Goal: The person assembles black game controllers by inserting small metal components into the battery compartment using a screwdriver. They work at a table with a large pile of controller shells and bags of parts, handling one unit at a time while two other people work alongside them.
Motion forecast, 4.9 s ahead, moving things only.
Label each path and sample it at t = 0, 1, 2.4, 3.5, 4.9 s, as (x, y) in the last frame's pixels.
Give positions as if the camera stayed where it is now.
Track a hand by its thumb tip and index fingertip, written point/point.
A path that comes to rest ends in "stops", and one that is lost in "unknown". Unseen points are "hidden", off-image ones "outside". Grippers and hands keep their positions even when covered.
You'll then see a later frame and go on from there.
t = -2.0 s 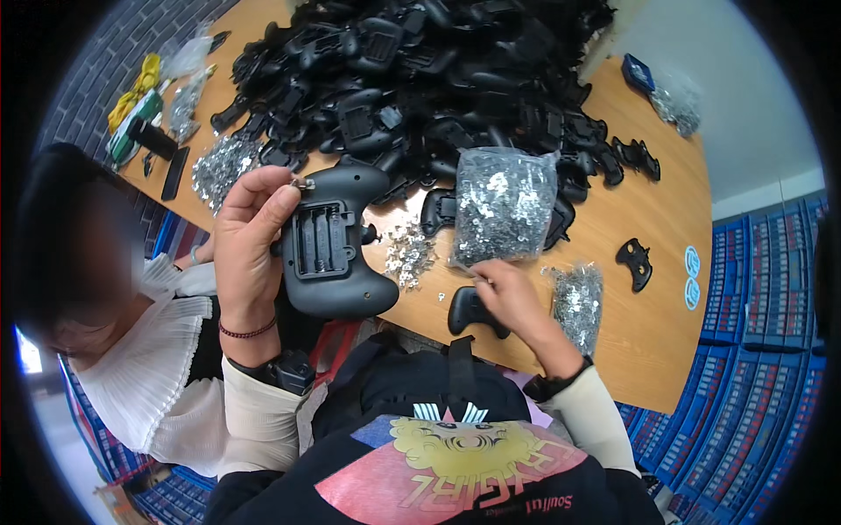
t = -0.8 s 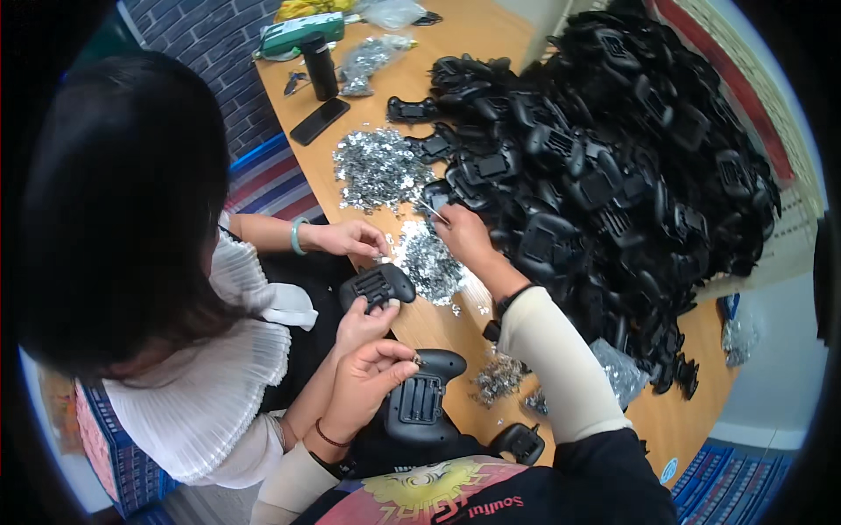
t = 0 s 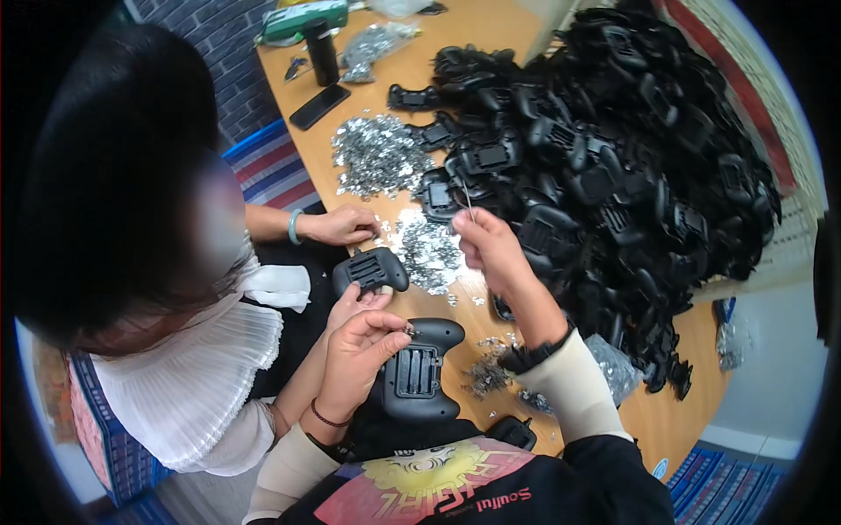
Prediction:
black controller shell: (418, 371) (468, 407) (456, 394) (503, 416) (502, 421)
thin screwdriver: (469, 207) (539, 297) (593, 360) (534, 450) (521, 453)
small metal battery contact: (411, 329) (483, 358) (467, 351) (520, 381) (521, 390)
left hand: (407, 342)/(404, 326) (475, 363)/(477, 347) (458, 355)/(459, 338) (511, 385)/(518, 369) (515, 389)/(521, 374)
right hand: (454, 220)/(454, 227) (526, 303)/(522, 311) (570, 372)/(570, 359) (525, 452)/(524, 450) (504, 450)/(513, 459)

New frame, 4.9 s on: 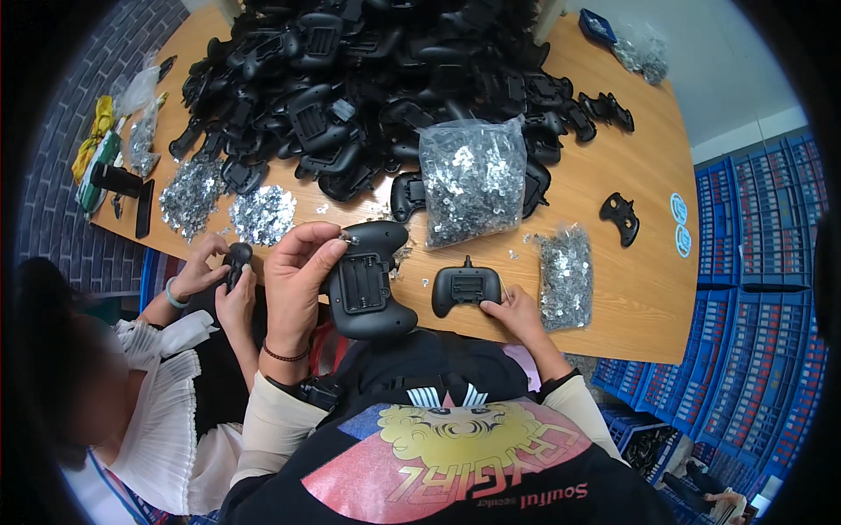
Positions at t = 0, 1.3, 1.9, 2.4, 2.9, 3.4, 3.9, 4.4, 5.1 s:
black controller shell: (364, 282) (359, 267) (355, 242) (353, 236) (350, 239) (354, 237) (355, 236) (353, 238) (356, 244)
black controller shell: (467, 287) (467, 287) (467, 287) (474, 277) (473, 275) (470, 272) (468, 270) stops
thin screwdriver: (505, 294) (516, 263) (514, 253) (511, 267) (500, 265) (497, 265) (496, 264) (495, 257) (501, 266)
small metal battery contact: (351, 240) (347, 225) (347, 201) (347, 196) (343, 200) (347, 198) (348, 197) (345, 198) (347, 204)
left hand: (340, 245)/(335, 228) (334, 230)/(332, 213) (333, 205)/(332, 190) stops
right hand: (484, 305)/(505, 305) (513, 273)/(509, 269) (503, 271)/(504, 266) (492, 276)/(499, 268) (491, 277)/(499, 267) (492, 277)/(499, 264) (494, 275)/(496, 266) (494, 268)/(497, 268) (493, 267)/(498, 270)

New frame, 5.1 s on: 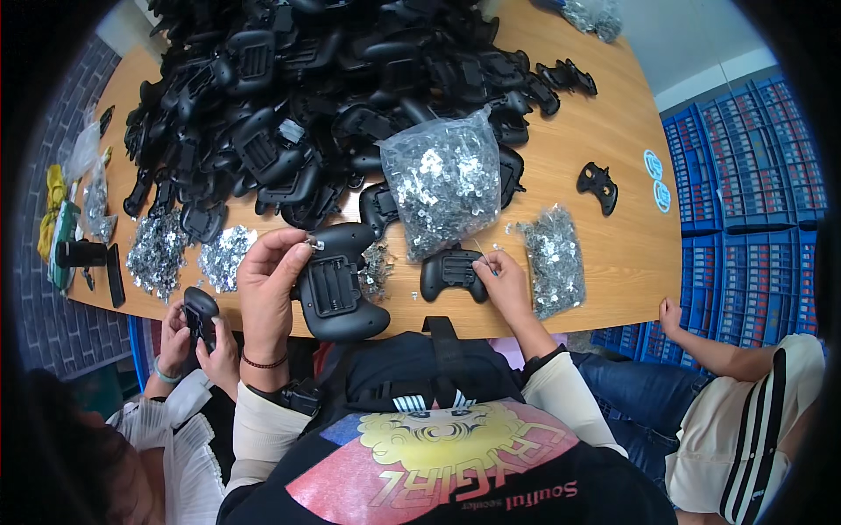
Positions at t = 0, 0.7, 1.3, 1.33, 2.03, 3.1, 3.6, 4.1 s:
black controller shell: (336, 285) (341, 290) (474, 244) (473, 242) (657, 189) (625, 209) (608, 200) (601, 203)
black controller shell: (455, 272) (455, 274) (479, 286) stops
thin screwdriver: (485, 260) (483, 250) (554, 245) (558, 245) (676, 240) (657, 255) (647, 238) (642, 239)
small metal battery contact: (317, 244) (320, 241) (494, 174) (505, 171) (674, 134) (596, 136) (542, 160) (545, 164)
left hand: (302, 248)/(299, 233) (305, 247)/(302, 229) (425, 183)/(425, 165) (455, 169)/(454, 152) (669, 130)/(668, 120) (586, 131)/(590, 116) (529, 151)/(535, 144) (534, 162)/(536, 151)
right hand: (477, 264)/(482, 264) (480, 264)/(483, 269) (511, 271)/(510, 269) (520, 271)/(518, 266) (658, 236)/(650, 217) (645, 263)/(640, 232) (634, 253)/(622, 225) (626, 252)/(616, 227)

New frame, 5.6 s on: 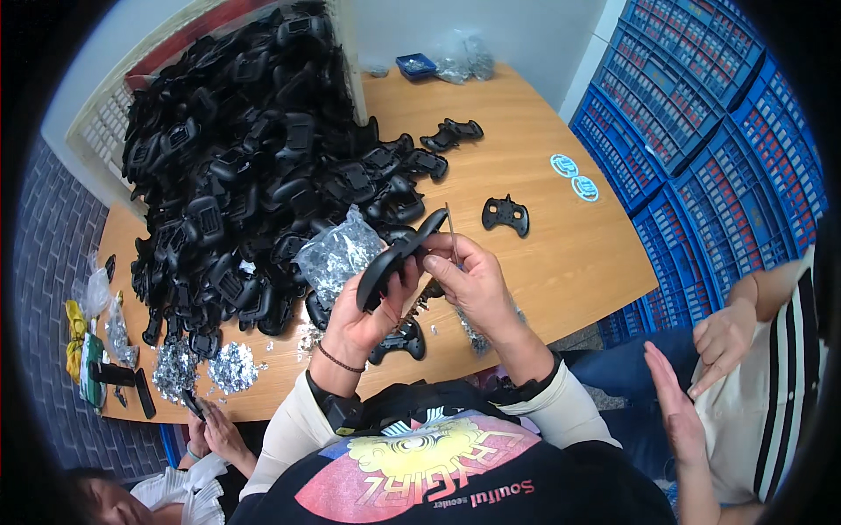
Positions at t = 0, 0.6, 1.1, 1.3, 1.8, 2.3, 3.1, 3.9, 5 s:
black controller shell: (397, 259) (389, 258) (399, 253) (397, 251) (390, 253) (394, 260) (405, 279) (429, 284) (430, 295)
thin screwdriver: (451, 230) (434, 234) (437, 237) (433, 238) hidden hidden (436, 252) (454, 259) (462, 268)
small metal battery contact: hidden hidden hidden hidden hidden hidden (391, 250) (289, 296) hidden
left hand: (376, 254)/(398, 247) (364, 256)/(382, 252) (377, 243)/(393, 242) (371, 242)/(389, 239) (361, 241)/(381, 236) (366, 244)/(384, 239) (378, 254)/(384, 247) (280, 303)/(283, 296) (288, 376)/(286, 375)
right hand: (428, 261)/(422, 246) (417, 262)/(410, 250) (426, 261)/(413, 247) (420, 257)/(406, 241) (410, 263)/(398, 239) (411, 269)/(399, 245) (426, 275)/(415, 262) (449, 280)/(441, 264) (449, 291)/(446, 276)

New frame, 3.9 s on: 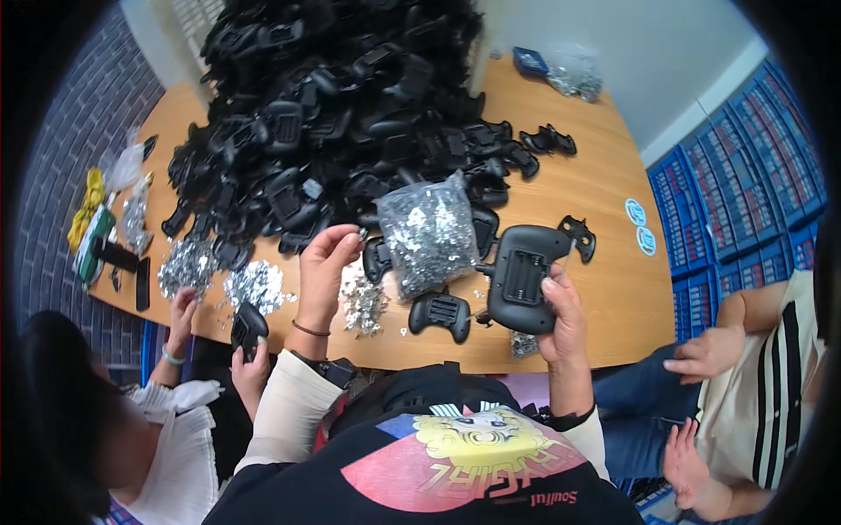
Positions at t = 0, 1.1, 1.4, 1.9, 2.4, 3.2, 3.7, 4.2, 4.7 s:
black controller shell: (524, 277) (517, 288) (524, 289) (547, 299) (561, 302) (573, 296) (580, 303) stops
thin screwdriver: (557, 264) (557, 274) (564, 274) (587, 284) (600, 290) (611, 288) (617, 295) stops
large clear bag of metal parts: (428, 235) (428, 235) (428, 235) (433, 233) (439, 231) (453, 223) (450, 223) (467, 229) (456, 222)
left hand: (351, 239)/(354, 233) (313, 315)/(311, 313) (334, 291)/(333, 286) (407, 258)/(394, 238) (423, 238)/(406, 219) (415, 190)/(412, 170) (417, 172)/(412, 174) (447, 178)/(442, 177) (419, 187)/(415, 182)
right hand: (546, 281)/(541, 263) (538, 291)/(538, 275) (545, 293)/(545, 279) (567, 302)/(562, 284) (580, 306)/(575, 290) (592, 303)/(587, 288) stops

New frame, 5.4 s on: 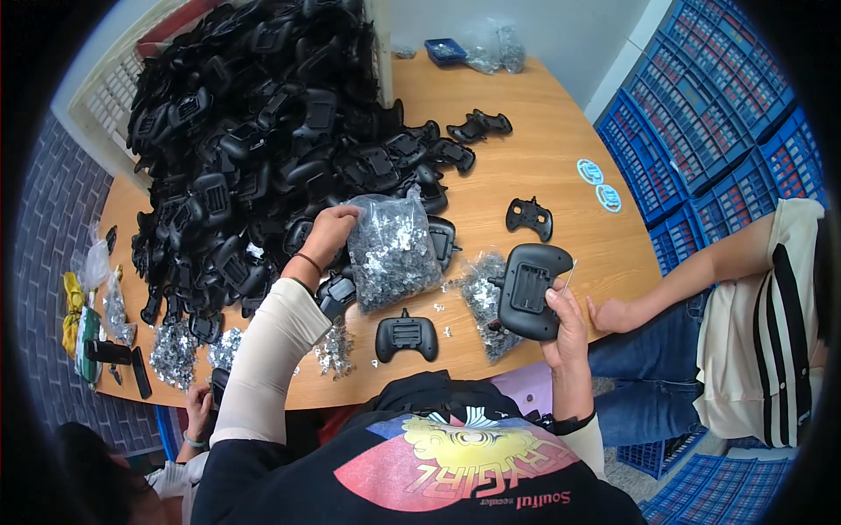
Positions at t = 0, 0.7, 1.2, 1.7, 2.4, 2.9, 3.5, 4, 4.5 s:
black controller shell: (532, 290) (534, 288) (535, 287) (515, 279) (511, 287) (512, 281) (513, 271) (527, 278) (523, 280)
thin screwdriver: (572, 273) (573, 272) (574, 271) (551, 259) (536, 265) hidden hidden hidden hidden
small metal battery contact: hidden hidden hidden hidden hidden hidden (304, 379) (332, 383) (328, 395)
left hand: (351, 221)/(362, 215) (359, 235)/(362, 229) (356, 230)/(353, 226) (336, 234)/(332, 241) (352, 385)/(374, 347) (216, 410)/(224, 396) (299, 384)/(302, 381) (329, 390)/(329, 386) (322, 402)/(318, 397)
right hand: (550, 293)/(545, 276) (553, 290)/(549, 274) (552, 288)/(547, 272) (534, 278)/(529, 265) (531, 281)/(525, 273) (522, 270)/(519, 263) (520, 260)/(518, 255) (533, 274)/(531, 264) (529, 277)/(531, 265)

